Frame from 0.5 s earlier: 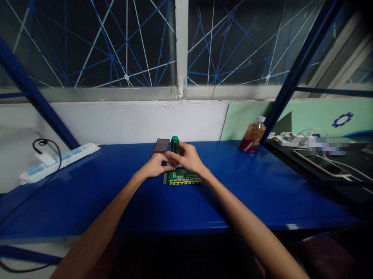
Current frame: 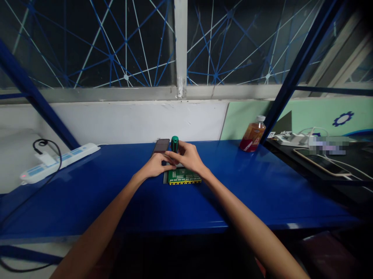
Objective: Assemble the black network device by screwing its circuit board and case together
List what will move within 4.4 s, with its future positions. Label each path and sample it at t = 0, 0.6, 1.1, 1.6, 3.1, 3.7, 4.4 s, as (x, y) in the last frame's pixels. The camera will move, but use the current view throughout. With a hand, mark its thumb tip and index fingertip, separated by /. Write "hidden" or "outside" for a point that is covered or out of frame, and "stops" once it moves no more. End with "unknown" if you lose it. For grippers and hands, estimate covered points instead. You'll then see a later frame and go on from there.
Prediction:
green and black screwdriver: (175, 149) (176, 148) (181, 143) (221, 142) (212, 161) (210, 159) (208, 155)
left hand: (175, 167)/(176, 166) (176, 167)/(177, 166) (174, 166)/(177, 164) (196, 168)/(198, 169) (176, 184)/(177, 169) (177, 186)/(177, 170) (177, 187)/(177, 171)
right hand: (168, 152)/(175, 154) (169, 151)/(175, 153) (174, 144)/(178, 147) (215, 137)/(218, 138) (205, 155)/(211, 152) (193, 165)/(199, 162) (196, 187)/(196, 169)

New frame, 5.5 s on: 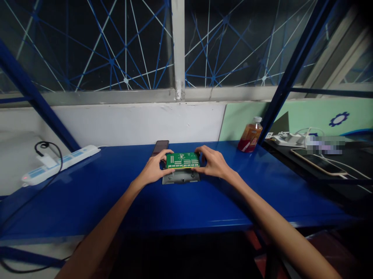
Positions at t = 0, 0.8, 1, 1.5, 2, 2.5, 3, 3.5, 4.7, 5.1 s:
green circuit board with yellow ports: (182, 160) (183, 156) (183, 156) (183, 154) (182, 156) (182, 160) (181, 159) (180, 158) (184, 153) (184, 154)
left hand: (174, 169)/(174, 154) (170, 165)/(169, 148) (170, 164)/(170, 148) (170, 162)/(167, 143) (171, 158)/(172, 155) (169, 156)/(170, 153) (168, 154)/(169, 153) (167, 154)/(168, 153) (172, 163)/(170, 145) (173, 165)/(171, 146)
right hand: (194, 168)/(195, 154) (194, 164)/(196, 149) (194, 163)/(195, 149) (193, 161)/(195, 147) (197, 151)/(196, 154) (196, 153)/(192, 153) (199, 156)/(190, 150) (194, 165)/(190, 149) (195, 160)/(195, 143) (195, 162)/(194, 145)

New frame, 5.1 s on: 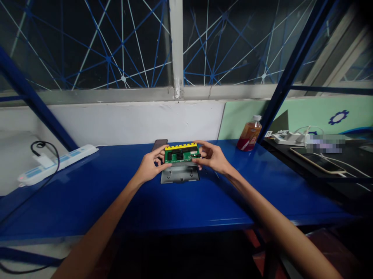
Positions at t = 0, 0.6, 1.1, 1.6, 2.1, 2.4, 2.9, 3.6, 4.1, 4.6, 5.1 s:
green circuit board with yellow ports: (182, 153) (178, 158) (181, 153) (182, 163) (180, 173) (180, 174) (180, 175) (181, 175) (184, 175) stops
left hand: (172, 164)/(170, 145) (171, 157)/(165, 168) (171, 164)/(168, 166) (174, 176)/(166, 181) (172, 185)/(163, 189) (173, 183)/(164, 189) (174, 183)/(163, 188) (175, 182)/(164, 188) (178, 173)/(175, 166) (185, 184)/(185, 172) (185, 184)/(185, 172)
right hand: (194, 161)/(192, 144) (193, 152)/(194, 160) (192, 153)/(199, 161) (192, 161)/(201, 172) (191, 170)/(201, 178) (191, 171)/(200, 177) (191, 174)/(200, 179) (192, 173)/(200, 177) (204, 146)/(210, 147) (203, 158)/(207, 155) (206, 149)/(209, 143)

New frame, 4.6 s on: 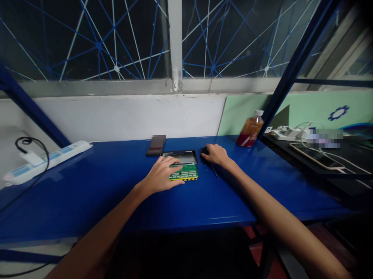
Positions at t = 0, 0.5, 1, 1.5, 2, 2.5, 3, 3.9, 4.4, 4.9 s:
green and black screwdriver: (209, 159) (214, 151) (219, 140) (215, 141) hidden hidden hidden hidden hidden (187, 136)
left hand: (184, 181)/(184, 169) (184, 181)/(184, 168) (185, 183)/(185, 168) (186, 184)/(185, 169) (187, 176)/(187, 167) (186, 171)/(184, 168) (183, 169)/(182, 169) (182, 169)/(182, 170) (183, 167)/(182, 169) (182, 164)/(181, 164)
right hand: (203, 154)/(207, 151) (205, 145)/(208, 139) (209, 132)/(212, 128) (207, 136)/(208, 130) (209, 131)/(208, 130) (202, 134)/(202, 136) (201, 134)/(202, 135) (201, 136)/(200, 135) (201, 138)/(200, 131) (192, 132)/(194, 119)

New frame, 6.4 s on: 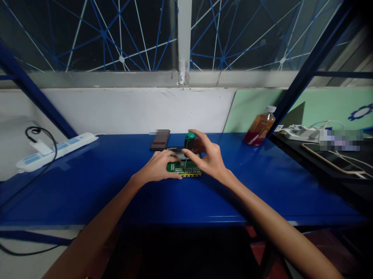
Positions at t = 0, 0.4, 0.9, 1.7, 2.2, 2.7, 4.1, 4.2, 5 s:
left hand: (182, 178)/(183, 163) (182, 178)/(183, 164) (182, 178)/(183, 162) (187, 164)/(189, 164) stops

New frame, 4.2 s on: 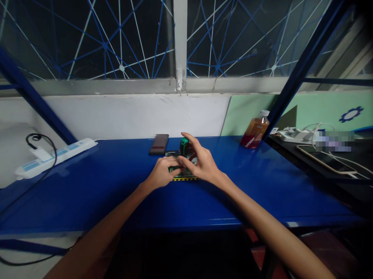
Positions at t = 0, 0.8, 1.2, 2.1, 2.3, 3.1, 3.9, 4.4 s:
green and black screwdriver: (184, 150) (184, 151) (183, 153) (184, 152) (184, 153) (213, 140) (211, 140) (201, 141)
left hand: (184, 168)/(186, 169) (184, 170)/(187, 170) (186, 169)/(186, 170) (185, 169)/(189, 172) (184, 168)/(187, 173) (187, 181)/(189, 165) (189, 180)/(189, 168) (189, 174)/(191, 169)
right hand: (183, 159)/(183, 134) (184, 158)/(182, 135) (184, 159)/(182, 135) (182, 158)/(181, 137) (181, 161)/(181, 138) (210, 141)/(210, 125) (208, 141)/(208, 125) (198, 141)/(204, 122)

